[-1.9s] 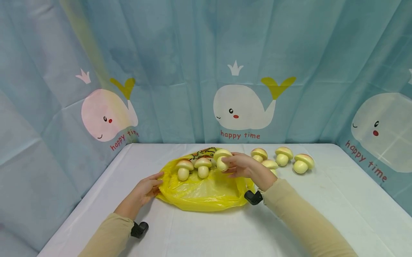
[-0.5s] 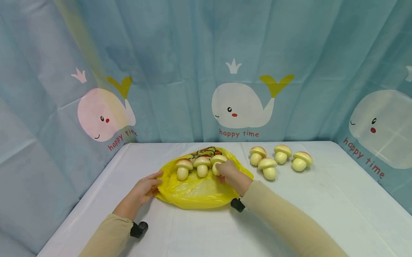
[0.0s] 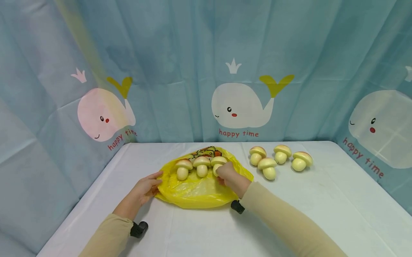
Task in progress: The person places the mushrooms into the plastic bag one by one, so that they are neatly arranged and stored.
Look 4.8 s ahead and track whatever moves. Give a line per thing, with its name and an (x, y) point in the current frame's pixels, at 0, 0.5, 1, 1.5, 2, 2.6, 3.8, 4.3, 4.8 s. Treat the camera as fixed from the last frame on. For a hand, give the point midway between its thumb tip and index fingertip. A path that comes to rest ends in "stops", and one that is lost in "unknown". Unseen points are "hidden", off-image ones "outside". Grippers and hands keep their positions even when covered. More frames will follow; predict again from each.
right hand: (219, 169) (221, 171) (223, 171) (229, 167) (243, 162) (259, 159) (272, 167) stops

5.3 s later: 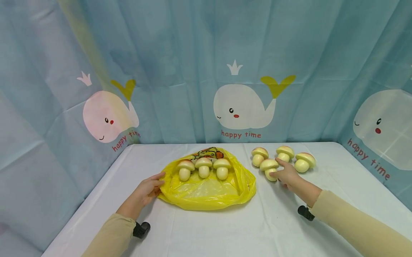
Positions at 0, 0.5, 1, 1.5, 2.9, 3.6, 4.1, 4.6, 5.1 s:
cream toy mushroom with pale cap: (270, 169) (270, 169) (272, 169) (267, 167) (240, 165) (224, 168) (216, 170) (207, 172) (199, 174)
right hand: (272, 167) (273, 168) (274, 167) (269, 166) (243, 164) (226, 167) (216, 169) (206, 171) (199, 173)

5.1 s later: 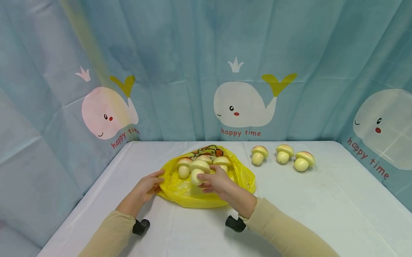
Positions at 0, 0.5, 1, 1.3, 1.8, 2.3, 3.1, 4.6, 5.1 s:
cream toy mushroom with pale cap: (199, 172) (188, 176) (182, 182) (180, 184) stops
right hand: (198, 171) (188, 176) (181, 181) (178, 184) (180, 186) (187, 183) (217, 167) (253, 153) (258, 152)

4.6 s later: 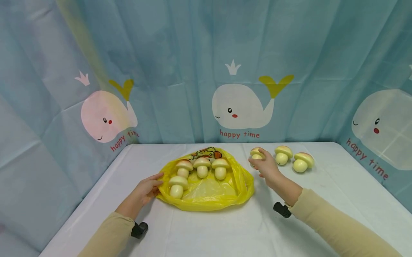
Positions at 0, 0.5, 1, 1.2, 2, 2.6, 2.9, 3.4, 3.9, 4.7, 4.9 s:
right hand: (252, 154) (257, 154) (257, 153) (257, 153) (258, 153) (257, 153) (257, 153) (259, 154) (261, 155) (259, 157) (257, 159)

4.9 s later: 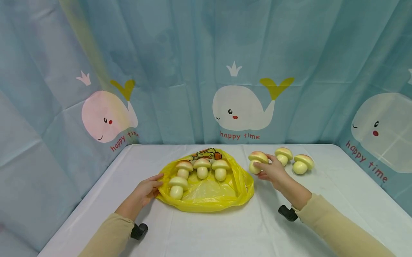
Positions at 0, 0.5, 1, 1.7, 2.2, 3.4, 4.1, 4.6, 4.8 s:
cream toy mushroom with reddish cap: (257, 162) (252, 164) (245, 166) (236, 170) (226, 173) (201, 186) (199, 189) stops
right hand: (257, 160) (252, 162) (245, 164) (235, 168) (225, 170) (199, 182) (197, 187) (202, 185) (206, 183)

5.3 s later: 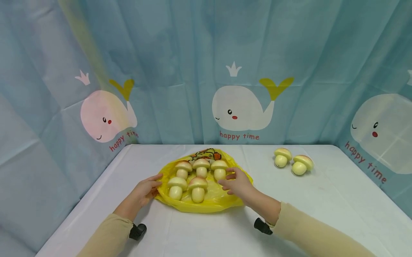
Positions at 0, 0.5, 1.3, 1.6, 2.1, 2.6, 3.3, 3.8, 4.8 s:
right hand: (218, 177) (232, 171) (250, 164) (257, 162) (268, 158) (280, 156) (295, 155) (300, 156) (302, 159)

